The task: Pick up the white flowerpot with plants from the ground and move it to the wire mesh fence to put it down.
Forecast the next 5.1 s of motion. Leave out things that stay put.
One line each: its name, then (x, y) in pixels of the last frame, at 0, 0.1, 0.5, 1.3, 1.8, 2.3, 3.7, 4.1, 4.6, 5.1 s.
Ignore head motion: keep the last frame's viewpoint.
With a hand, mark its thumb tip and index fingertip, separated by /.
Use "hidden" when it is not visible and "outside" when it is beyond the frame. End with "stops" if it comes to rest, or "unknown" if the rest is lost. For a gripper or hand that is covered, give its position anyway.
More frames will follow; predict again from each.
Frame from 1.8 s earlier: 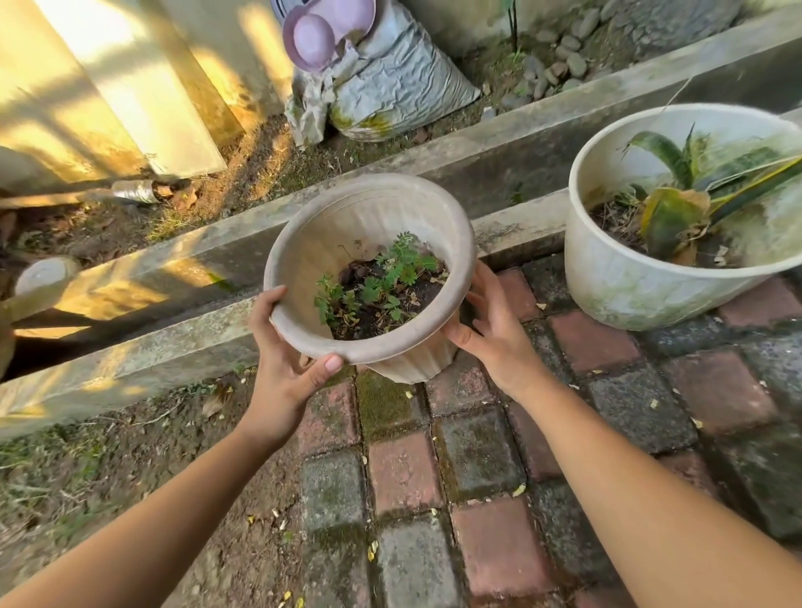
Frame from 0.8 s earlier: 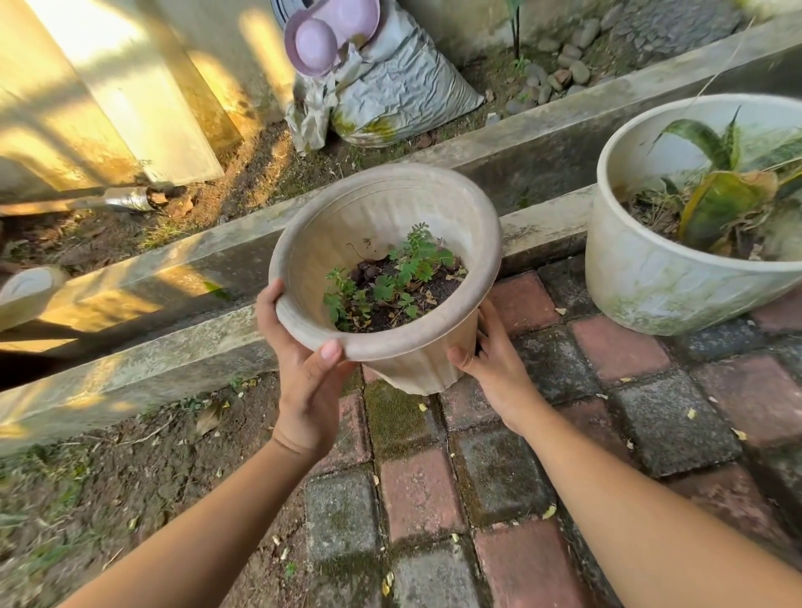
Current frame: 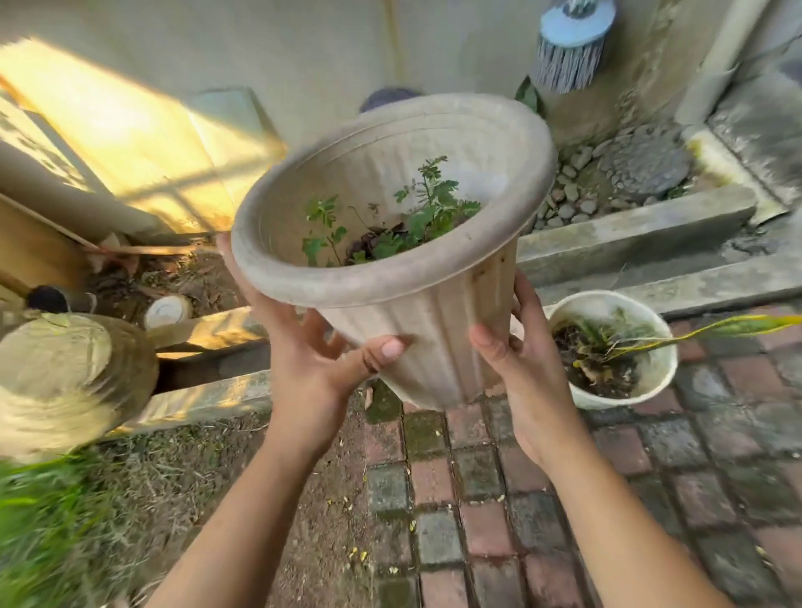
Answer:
ribbed white flowerpot with small leafy plants: (403, 251) (390, 97) hidden hidden hidden hidden hidden hidden hidden hidden
left hand: (415, 342)/(311, 256) (417, 273)/(304, 180) unknown
right hand: (473, 334)/(496, 258) (511, 239)/(548, 146) unknown

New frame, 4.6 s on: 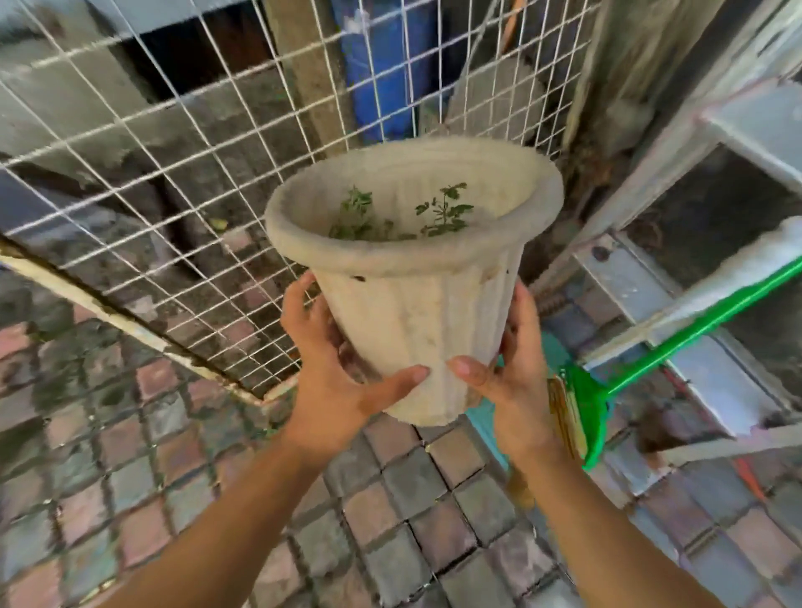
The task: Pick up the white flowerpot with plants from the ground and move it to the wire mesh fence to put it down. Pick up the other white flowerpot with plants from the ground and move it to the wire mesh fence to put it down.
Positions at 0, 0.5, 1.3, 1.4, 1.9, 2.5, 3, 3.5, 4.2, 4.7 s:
ribbed white flowerpot with small leafy plants: (416, 273) (422, 326) (427, 314) (428, 311) (427, 308) (431, 326) (441, 320) (440, 316) hidden hidden
left hand: (421, 365)/(319, 275) (423, 376)/(370, 325) (426, 363)/(389, 319) (428, 362)/(388, 318) (426, 362)/(386, 324) (411, 335)/(384, 292) (416, 324)/(410, 306) (420, 323)/(415, 311) unknown
right hand: (448, 361)/(498, 273) (431, 378)/(464, 325) (433, 361)/(458, 326) (439, 359)/(462, 325) (443, 356)/(465, 319) (463, 316)/(489, 286) (477, 318)/(494, 286) (483, 313)/(482, 293) unknown

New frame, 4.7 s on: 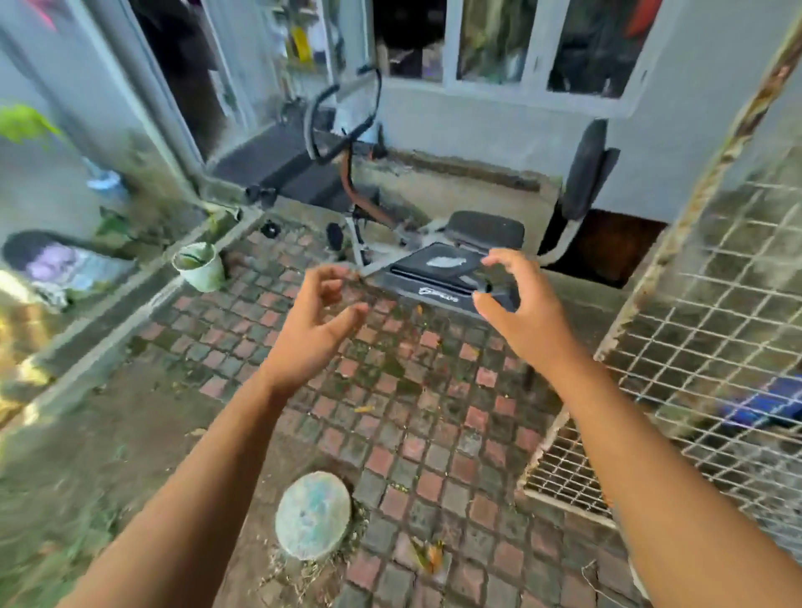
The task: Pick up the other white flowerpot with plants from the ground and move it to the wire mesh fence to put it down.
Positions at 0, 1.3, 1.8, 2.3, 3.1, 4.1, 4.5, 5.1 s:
left hand: (364, 307)/(353, 280) (153, 124)/(133, 116) (182, 165)/(166, 157) (201, 239)/(186, 236) (204, 267)/(193, 269) (203, 267)/(190, 263) (202, 269)/(190, 264) (209, 268)/(195, 259)
right hand: (475, 293)/(478, 264) (205, 132)/(206, 117) (203, 163)/(210, 158) (217, 233)/(219, 223) (214, 259)/(218, 254) (218, 256)/(221, 251) (224, 256)/(227, 254) (220, 252)/(227, 247)

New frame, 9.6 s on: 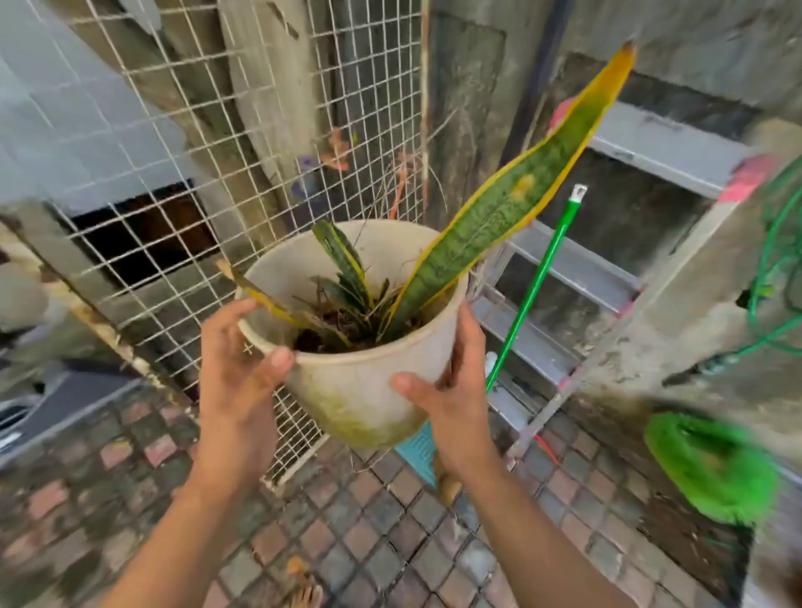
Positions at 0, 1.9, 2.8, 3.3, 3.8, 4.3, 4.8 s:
algae-stained white flowerpot with snake plant: (357, 332) (328, 468) (327, 467) (328, 463) stops
left hand: (302, 352)/(264, 299) (330, 495)/(310, 489) (335, 501)/(309, 489) (334, 495)/(315, 486) (295, 473)/(294, 462) (304, 473)/(301, 464) (302, 476)/(302, 465)
right hand: (385, 375)/(448, 298) (343, 475)/(347, 443) (348, 464)/(349, 441) (350, 452)/(347, 432) (348, 458)/(348, 440) (353, 455)/(348, 439) (354, 452)/(349, 439)

